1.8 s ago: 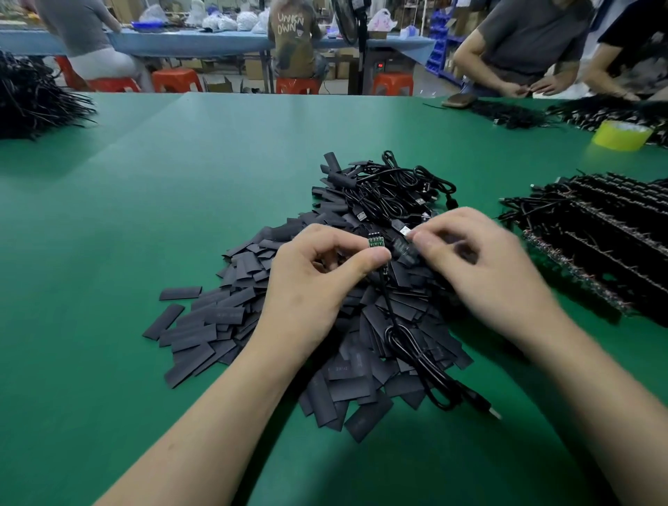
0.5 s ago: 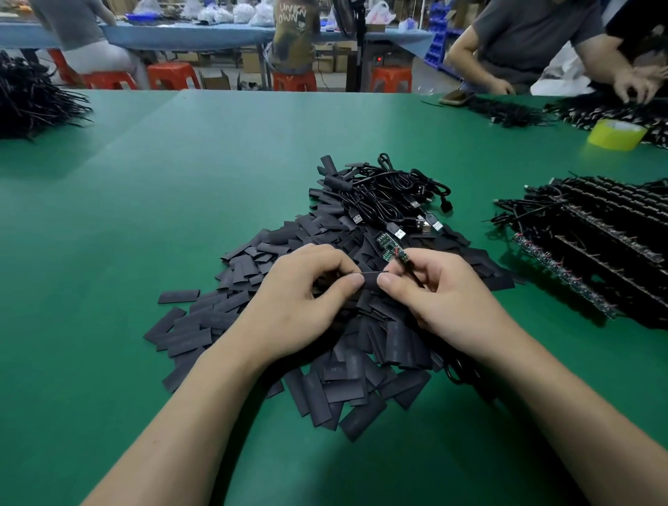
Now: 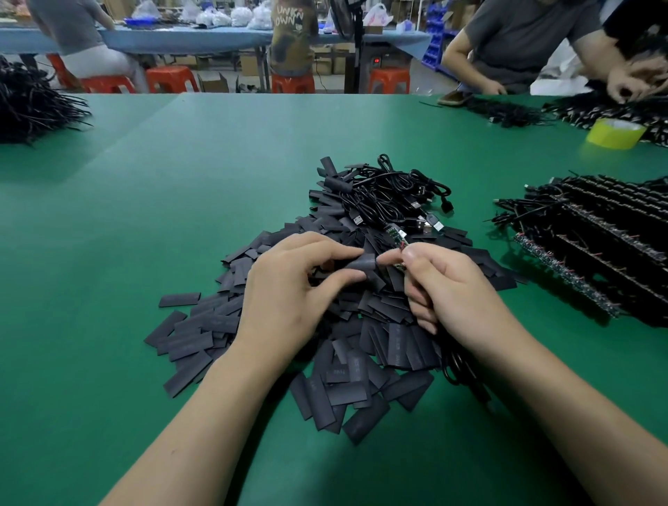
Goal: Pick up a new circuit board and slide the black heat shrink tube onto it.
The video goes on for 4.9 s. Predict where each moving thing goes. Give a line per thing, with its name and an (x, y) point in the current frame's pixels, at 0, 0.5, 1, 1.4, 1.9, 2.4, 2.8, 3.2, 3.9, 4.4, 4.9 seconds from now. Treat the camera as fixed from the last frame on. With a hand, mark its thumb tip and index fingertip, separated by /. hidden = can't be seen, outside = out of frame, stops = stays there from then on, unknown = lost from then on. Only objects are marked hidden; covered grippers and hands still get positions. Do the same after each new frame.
small green circuit board with USB cable: (398, 238) (382, 258) (377, 275) (375, 286) (377, 285) (378, 275) (377, 278) (378, 264) (381, 253) (378, 251) (370, 253)
black heat shrink tube: (361, 263) (352, 258) (355, 270) (356, 281) (367, 284) (358, 273) (361, 276) (360, 263) (368, 249) (366, 248) (362, 250)
left hand: (361, 270)/(358, 252) (352, 266)/(351, 251) (352, 277)/(353, 260) (352, 285)/(357, 268) (366, 289)/(369, 274) (361, 278)/(367, 264) (369, 282)/(374, 268) (362, 269)/(366, 248) (353, 252)/(348, 240) (367, 249)/(353, 243) (374, 259)/(357, 247)
right hand: (406, 248)/(381, 264) (392, 262)/(397, 289) (387, 277)/(398, 302) (382, 286)/(396, 311) (384, 283)/(389, 287) (388, 278)/(386, 277) (386, 277)/(387, 277) (387, 275)/(389, 267) (393, 262)/(391, 260) (389, 262)/(389, 257) (385, 270)/(382, 258)

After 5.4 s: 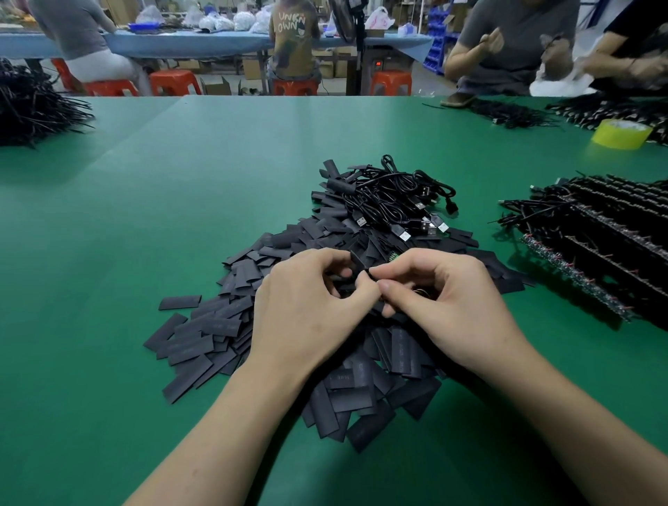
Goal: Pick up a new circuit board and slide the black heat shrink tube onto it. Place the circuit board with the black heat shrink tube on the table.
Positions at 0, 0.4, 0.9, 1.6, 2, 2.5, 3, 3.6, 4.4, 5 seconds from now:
small green circuit board with USB cable: (365, 269) (373, 261) (379, 257) (440, 182) (369, 118) hidden hidden hidden hidden hidden
black heat shrink tube: (360, 264) (367, 257) (370, 253) (432, 178) (365, 115) hidden hidden hidden hidden hidden
small green circuit board with USB cable: (394, 257) (394, 257) (394, 257) (394, 257) (394, 257) (401, 266) (403, 253) (403, 267) (421, 265) (402, 277)
black heat shrink tube: hidden hidden hidden hidden hidden hidden hidden hidden (386, 264) (369, 259)
left hand: (370, 271)/(362, 259) (354, 250)/(360, 253) (352, 251)/(357, 248) (364, 255)/(368, 237) (371, 262)/(378, 249) (369, 287)/(380, 261) (378, 290)/(382, 277) (370, 288)/(376, 281) (384, 274)/(376, 253) (367, 262)/(368, 251)
right hand: (378, 285)/(372, 280) (386, 276)/(382, 266) (393, 269)/(391, 264) (451, 203)/(449, 198) (380, 121)/(379, 121) (406, 271)/(416, 271) (403, 260)/(414, 255) (389, 266)/(398, 264) (386, 266)/(403, 283) (399, 264)/(416, 291)

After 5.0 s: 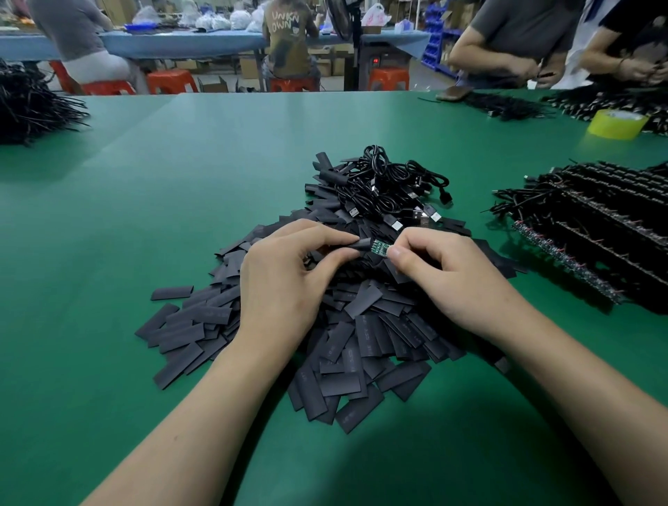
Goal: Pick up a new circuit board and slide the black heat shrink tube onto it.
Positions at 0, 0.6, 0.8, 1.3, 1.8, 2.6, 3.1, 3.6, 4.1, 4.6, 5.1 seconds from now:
small green circuit board with USB cable: (380, 248) (382, 262) (382, 259) (382, 261) (380, 259) (379, 256) (376, 244) (373, 241) (373, 243) (387, 228) (362, 124)
black heat shrink tube: (359, 245) (364, 260) (364, 258) (362, 258) (359, 259) (355, 256) (354, 247) (358, 238) (363, 237) (380, 225) (356, 126)
left hand: (356, 248)/(358, 238) (356, 266)/(361, 248) (360, 266)/(362, 246) (357, 260)/(359, 242) (359, 265)/(360, 247) (367, 260)/(370, 245) (363, 253)/(365, 237) (360, 244)/(347, 216) (352, 241)/(343, 228) (364, 248)/(357, 210) (369, 254)/(363, 217)
right hand: (389, 249)/(405, 275) (389, 259)/(406, 286) (387, 258)/(405, 284) (384, 262)/(402, 286) (386, 261)/(388, 250) (389, 255)/(387, 254) (387, 253)/(389, 250) (383, 253)/(388, 255) (377, 258)/(386, 263) (396, 240)/(404, 249) (365, 124)/(372, 130)

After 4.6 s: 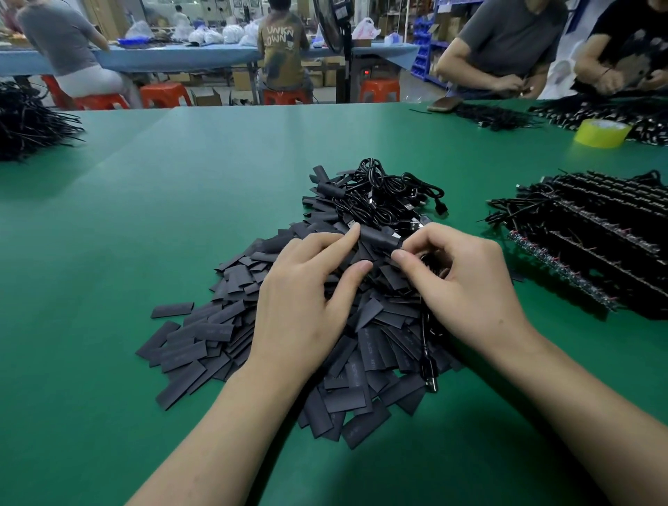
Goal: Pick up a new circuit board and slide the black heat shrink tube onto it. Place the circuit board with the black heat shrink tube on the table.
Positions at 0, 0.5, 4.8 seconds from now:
small green circuit board with USB cable: (387, 243) (359, 141) hidden
black heat shrink tube: (379, 239) (352, 141) hidden
right hand: (395, 253)/(403, 262) (361, 139)/(368, 145) unknown

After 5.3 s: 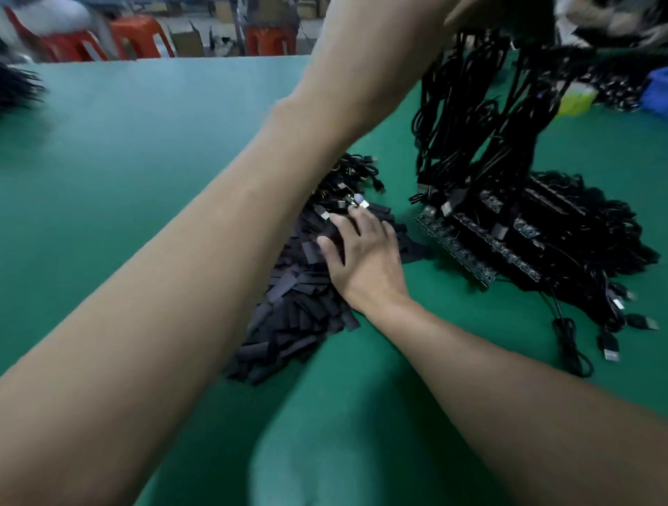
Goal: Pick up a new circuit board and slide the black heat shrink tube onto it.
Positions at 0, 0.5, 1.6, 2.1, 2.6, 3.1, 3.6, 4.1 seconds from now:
strip of green circuit boards with cables: hidden (346, 195) (352, 251) (366, 260) (359, 272) (383, 290) stops
small green circuit board with USB cable: hidden hidden hidden hidden hidden (291, 231) (327, 127) (281, 227)
small green circuit board with USB cable: hidden hidden hidden hidden (314, 267) (268, 218) (305, 317) (305, 317)
right hand: (328, 231)/(339, 214) (346, 131)/(284, 203) (324, 280)/(326, 270) (296, 241)/(315, 257) (319, 257)/(329, 271) (288, 230)/(295, 244) (329, 141)/(317, 154) (274, 243)/(285, 254)

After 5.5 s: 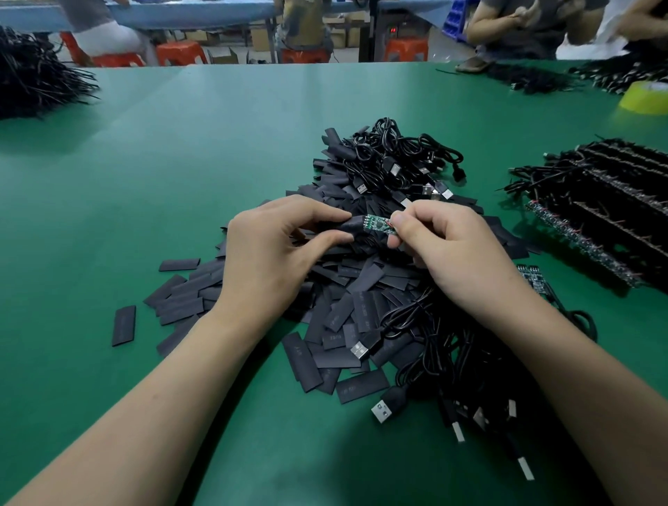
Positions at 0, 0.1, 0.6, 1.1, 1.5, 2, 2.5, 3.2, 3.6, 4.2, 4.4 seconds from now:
small green circuit board with USB cable: (378, 223) (378, 224) (377, 242) (382, 243) (384, 240) (376, 220) (376, 227) (382, 227) (386, 233) (380, 239) (381, 239)
black heat shrink tube: (352, 223) (352, 223) (356, 241) (358, 243) (364, 241) (353, 222) (356, 229) (359, 228) (365, 233) (361, 237) (360, 237)
left hand: (348, 232)/(344, 213) (348, 230)/(344, 213) (352, 247)/(349, 228) (354, 252)/(354, 231) (366, 252)/(363, 228) (359, 230)/(362, 210) (359, 229)/(361, 213) (362, 232)/(361, 214) (367, 238)/(366, 219) (367, 242)/(364, 227) (369, 240)/(363, 225)
right hand: (394, 212)/(394, 250) (393, 213)/(392, 252) (382, 227)/(385, 263) (386, 227)/(387, 262) (384, 227)/(386, 258) (383, 228)/(387, 224) (379, 237)/(383, 235) (383, 233)/(382, 239) (384, 240)/(387, 251) (383, 242)/(383, 256) (383, 244)/(384, 257)

